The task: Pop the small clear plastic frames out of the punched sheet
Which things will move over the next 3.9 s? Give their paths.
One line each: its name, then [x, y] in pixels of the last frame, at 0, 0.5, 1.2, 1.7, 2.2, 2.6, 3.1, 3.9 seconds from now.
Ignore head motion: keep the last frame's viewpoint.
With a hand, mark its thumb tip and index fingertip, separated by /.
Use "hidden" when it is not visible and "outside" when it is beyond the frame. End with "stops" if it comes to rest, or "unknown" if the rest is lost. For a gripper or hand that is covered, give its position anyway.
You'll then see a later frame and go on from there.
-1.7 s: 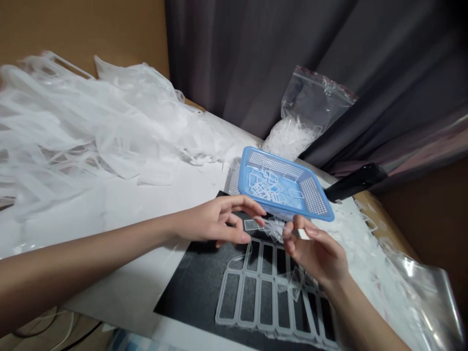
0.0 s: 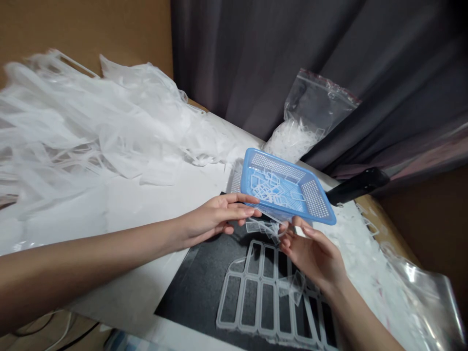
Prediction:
white craft knife: [300, 232] [299, 232] [296, 233] [300, 233] [300, 242] [299, 244] [301, 243] [311, 237]
small clear plastic frame: [269, 216] [269, 217] [269, 222] [270, 224] [263, 241] [261, 242] [262, 242] [277, 230]
left hand: [257, 212]/[259, 203] [258, 215]/[261, 207] [258, 215]/[261, 210] [257, 215]/[261, 211] [255, 221]/[257, 219] [254, 231]/[252, 222] [246, 235]/[250, 222] [257, 231]/[259, 216]
right hand: [303, 228]/[301, 236] [303, 228]/[301, 237] [300, 230]/[301, 237] [303, 229]/[302, 236] [305, 236]/[304, 245] [304, 239]/[302, 247] [305, 237]/[302, 244] [318, 231]/[313, 238]

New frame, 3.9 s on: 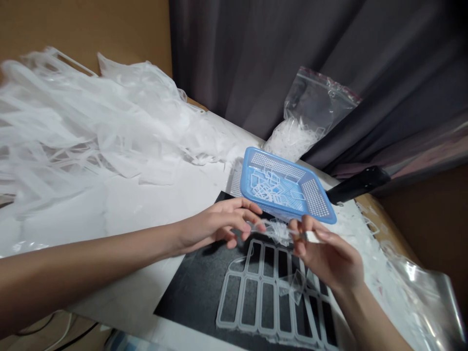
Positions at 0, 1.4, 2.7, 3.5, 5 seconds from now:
white craft knife: [311, 236] [324, 267] [301, 289] [274, 343] [296, 318]
punched clear plastic sheet: [276, 294] [277, 295] [271, 300] [276, 283] [268, 288]
left hand: [257, 230]/[259, 215] [222, 270]/[248, 282] [222, 273]/[246, 283] [222, 272]/[245, 283] [228, 268]/[240, 278]
right hand: [319, 230]/[313, 237] [290, 253]/[282, 253] [264, 279]/[263, 284] [262, 288]/[249, 290] [263, 281]/[263, 291]

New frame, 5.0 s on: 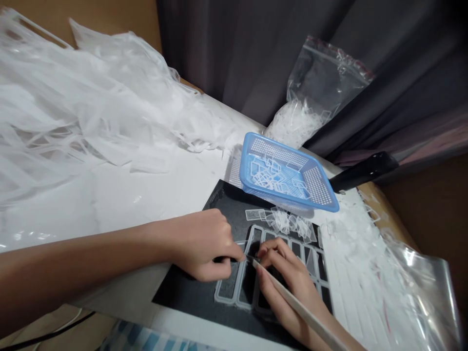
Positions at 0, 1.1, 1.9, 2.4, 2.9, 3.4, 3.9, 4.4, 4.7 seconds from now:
white craft knife: [296, 305] [279, 307] [302, 304] [305, 289] [308, 295] [303, 302] [384, 281] [353, 259] [318, 291]
small clear plastic frame: [254, 241] [254, 241] [254, 241] [254, 241] [254, 241] [255, 241] [390, 214] [296, 210] hidden
left hand: [227, 257]/[240, 267] [222, 258]/[239, 265] [221, 259]/[230, 267] [221, 256]/[232, 265] [225, 262]/[236, 267] [227, 264]/[244, 273] [226, 262]/[238, 270] [225, 263]/[241, 268] [224, 277]/[248, 280]
right hand: [263, 269]/[263, 279] [263, 272]/[252, 272] [267, 269]/[264, 279] [272, 268]/[264, 276] [270, 273]/[266, 281] [273, 265]/[266, 271] [364, 227]/[365, 237] [320, 223]/[319, 229] [279, 269]/[280, 276]

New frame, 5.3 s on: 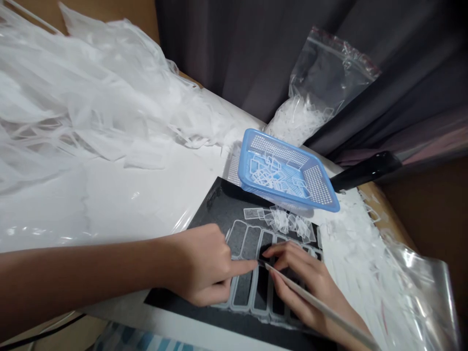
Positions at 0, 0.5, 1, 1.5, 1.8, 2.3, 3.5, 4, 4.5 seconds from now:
white craft knife: [318, 304] [278, 308] [304, 306] [324, 310] [313, 308] [313, 310] [314, 300] [302, 305] [312, 295]
right hand: [275, 272]/[276, 280] [273, 283]/[263, 277] [274, 273]/[275, 284] [276, 268]/[283, 285] [273, 268]/[276, 282] [277, 275]/[275, 282] [276, 267]/[269, 270] [278, 262]/[271, 268] unknown

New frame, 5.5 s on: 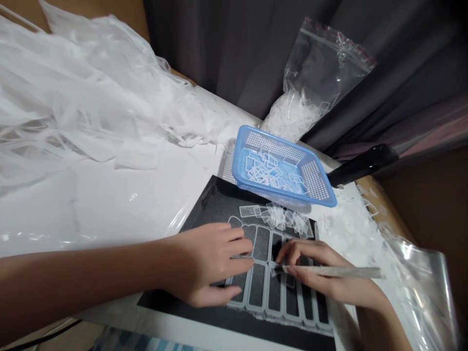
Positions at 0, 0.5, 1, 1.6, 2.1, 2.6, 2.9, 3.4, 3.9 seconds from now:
white craft knife: [328, 271] [350, 262] [323, 285] [267, 276] [322, 293] [342, 258] [352, 240] [363, 248] [333, 279]
punched clear plastic sheet: [265, 272] [262, 278] [256, 278] [254, 279] [256, 279] [257, 279] [257, 278] [257, 280] [256, 283]
small clear plastic frame: hidden hidden [264, 250] [264, 250] [279, 239] [290, 218] [295, 208] [301, 224] hidden
left hand: [240, 288]/[252, 268] [242, 285]/[242, 268] [238, 277]/[249, 271] [236, 278]/[251, 273] [236, 278]/[255, 273] [237, 278]/[256, 273] [235, 280]/[256, 273] [238, 287]/[259, 278] [242, 310]/[258, 283]
right hand: [290, 266]/[297, 277] [302, 240]/[305, 247] [276, 270]/[282, 280] [276, 291]/[263, 291] [299, 252]/[291, 252] unknown

